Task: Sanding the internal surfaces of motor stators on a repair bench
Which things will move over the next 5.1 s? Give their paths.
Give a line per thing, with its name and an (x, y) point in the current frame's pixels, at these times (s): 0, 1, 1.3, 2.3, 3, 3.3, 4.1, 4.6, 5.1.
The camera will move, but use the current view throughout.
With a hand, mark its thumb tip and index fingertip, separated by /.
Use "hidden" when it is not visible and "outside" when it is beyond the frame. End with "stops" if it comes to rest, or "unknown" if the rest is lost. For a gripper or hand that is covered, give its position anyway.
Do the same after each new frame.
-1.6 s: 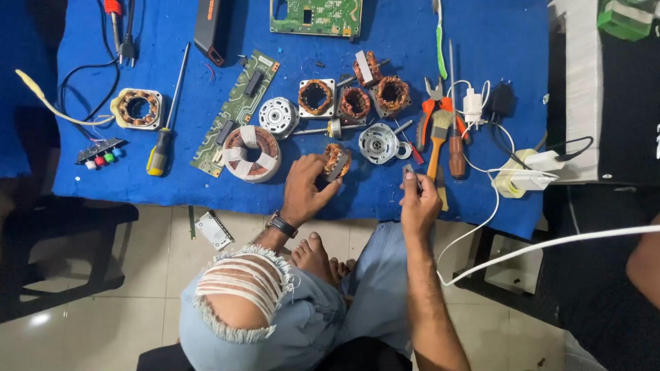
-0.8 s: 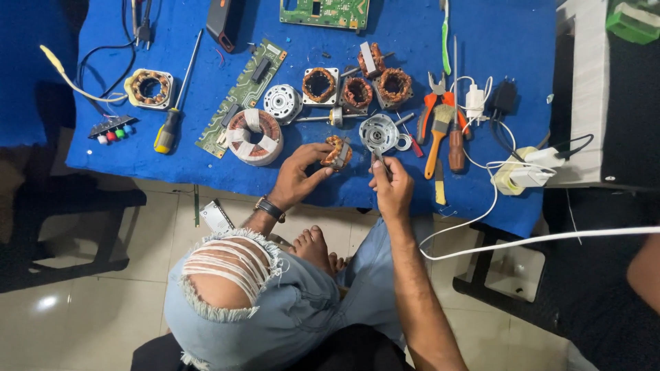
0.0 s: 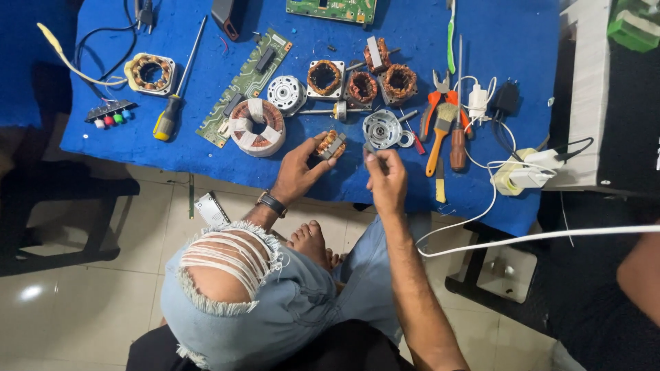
small folded piece of sandpaper: (369, 151) (349, 143) (354, 146) (344, 148) (341, 151) (341, 149) (345, 143) (349, 146) (353, 149)
left hand: (337, 162)/(324, 150) (336, 168)/(322, 154) (330, 148)/(328, 148) (345, 176)/(334, 166) (343, 178)/(333, 164) (341, 177)/(334, 161) (344, 172)/(336, 155) stops
right hand: (371, 158)/(371, 160) (351, 146)/(357, 152) (357, 147)/(355, 153) (342, 148)/(352, 159) (337, 154)/(346, 164) (335, 154)/(344, 165) (345, 139)/(352, 150) (344, 144)/(351, 156) (341, 149)/(348, 160)

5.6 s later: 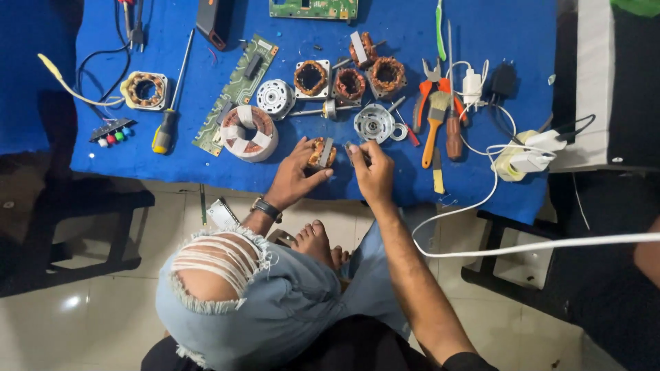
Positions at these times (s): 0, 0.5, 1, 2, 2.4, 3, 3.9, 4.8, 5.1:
left hand: (335, 173)/(327, 162) (315, 161)/(310, 157) (317, 178)/(319, 134) (325, 167)/(302, 120) (343, 161)/(318, 130) (333, 157)/(316, 131) (332, 161)/(320, 137) (333, 165)/(319, 133) (334, 166)/(322, 132)
right hand: (353, 146)/(358, 159) (352, 148)/(357, 161) (351, 149)/(355, 161) (354, 147)/(357, 158) (358, 141)/(359, 151) (311, 126)/(323, 133) (319, 125)/(330, 137) (316, 127)/(329, 139) (322, 133)/(336, 144)

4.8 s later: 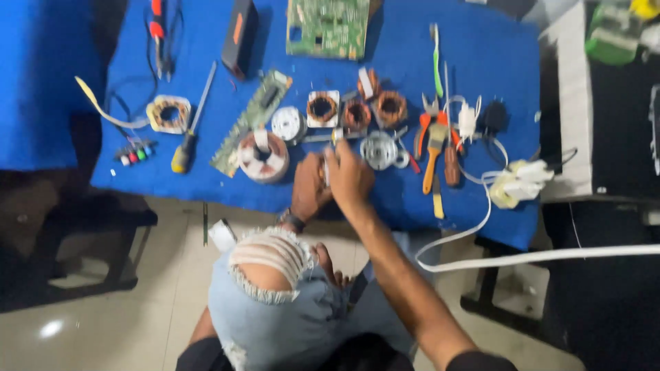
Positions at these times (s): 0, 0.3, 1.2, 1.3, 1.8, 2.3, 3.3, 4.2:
small folded piece of sandpaper: hidden hidden hidden hidden (339, 161) (351, 166) (352, 171) (366, 189)
left hand: (339, 187)/(327, 158) (340, 188)/(330, 157) (338, 185)/(328, 158) (340, 188)/(327, 162) (338, 181)/(328, 156) (338, 181)/(326, 156) (338, 183)/(328, 157) (353, 176)/(337, 150)
right hand: (325, 151)/(336, 162) (330, 157)/(343, 168) (324, 163)/(337, 158) (328, 157)/(339, 154) (342, 156)/(345, 159) (353, 172)/(352, 171) (359, 186)/(353, 164) (372, 170)/(365, 175)

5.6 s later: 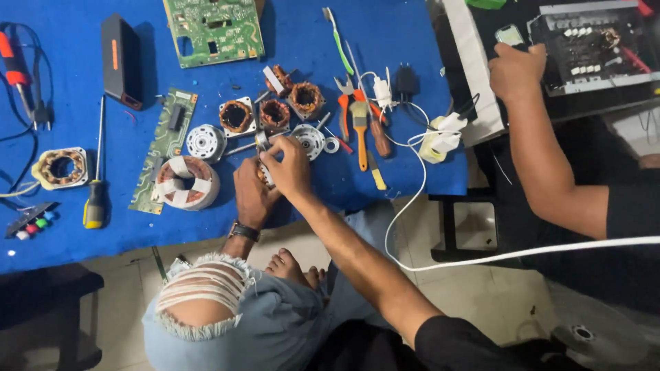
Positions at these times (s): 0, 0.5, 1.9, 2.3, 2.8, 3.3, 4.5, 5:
small folded piece of sandpaper: (263, 147) (270, 163) (268, 152) (266, 148) (272, 173) (263, 149) (270, 170) (270, 157)
left hand: (290, 183)/(264, 159) (288, 189)/(266, 157) (291, 191)/(270, 163) (287, 185)/(268, 161) (287, 186)/(269, 163) (288, 189)/(267, 167) stops
right hand: (262, 153)/(271, 154) (270, 168)/(276, 167) (264, 155)/(275, 158) (263, 155)/(271, 155) (271, 181)/(280, 183) (262, 156)/(270, 160) (266, 178)/(275, 178) (265, 161)/(273, 154)

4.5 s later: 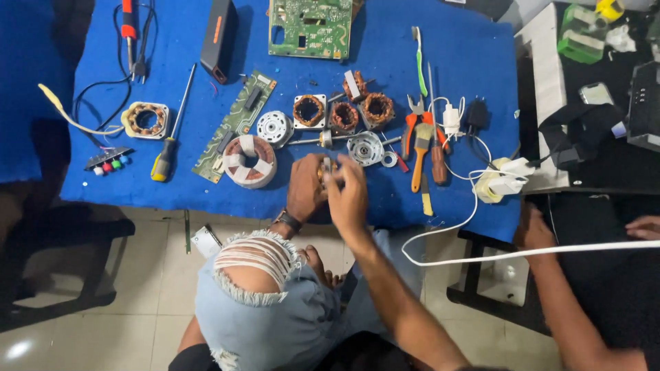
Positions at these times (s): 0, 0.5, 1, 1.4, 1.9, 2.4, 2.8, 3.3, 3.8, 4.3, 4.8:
small folded piece of sandpaper: (331, 170) (333, 158) (332, 158) (332, 175) (333, 153) (331, 162) (334, 175) (333, 156) (345, 127) (373, 173) (372, 173)
left hand: (331, 197)/(327, 161) (333, 194)/(326, 163) (335, 195)/(327, 161) (338, 191)/(326, 162) (334, 195)/(325, 166) (335, 193)/(326, 160) (338, 189)/(327, 160) (336, 191)/(327, 161) (341, 189)/(330, 162) (345, 185)/(338, 161) (343, 189)/(332, 145)
right hand: (325, 177)/(333, 178) (327, 161)/(336, 156) (326, 163)/(335, 167) (326, 179)/(334, 176) (326, 153)/(335, 155) (326, 167)/(336, 169) (327, 178)/(337, 165) (327, 158)/(337, 149) (339, 129)/(346, 134) (376, 175)/(380, 181) (376, 175)/(380, 180)

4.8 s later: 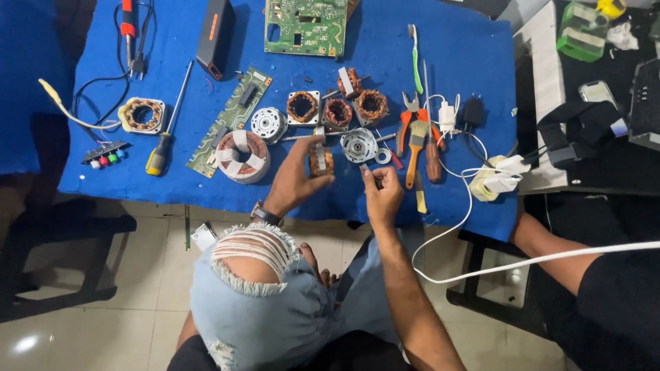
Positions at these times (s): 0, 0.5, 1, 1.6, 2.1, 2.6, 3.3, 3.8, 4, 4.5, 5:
small copper-wound stator with grey core: (321, 161) (314, 161) (316, 172) stops
small folded piece of sandpaper: (364, 169) (368, 165) (318, 164) (322, 150) (323, 162) (322, 150) (319, 146) (320, 165) (322, 148) (322, 160) (323, 148)
left hand: (333, 184)/(323, 139) (331, 179)/(313, 143) (331, 188)/(322, 154) (332, 191)/(323, 155) (330, 193)/(323, 154) (331, 193)/(322, 155) (332, 189)/(319, 162) (332, 190)/(323, 154) (332, 191)/(319, 163) (331, 188)/(325, 150) (329, 191)/(322, 157)
right hand: (368, 171)/(372, 176) (369, 167)/(372, 165) (318, 169)/(325, 173) (316, 151)/(326, 137) (321, 166)/(332, 151) (314, 150)/(326, 139) (312, 147)/(325, 136) (317, 169)/(331, 156) (313, 150)/(328, 141) (319, 169)/(334, 154) (315, 149)/(330, 135)

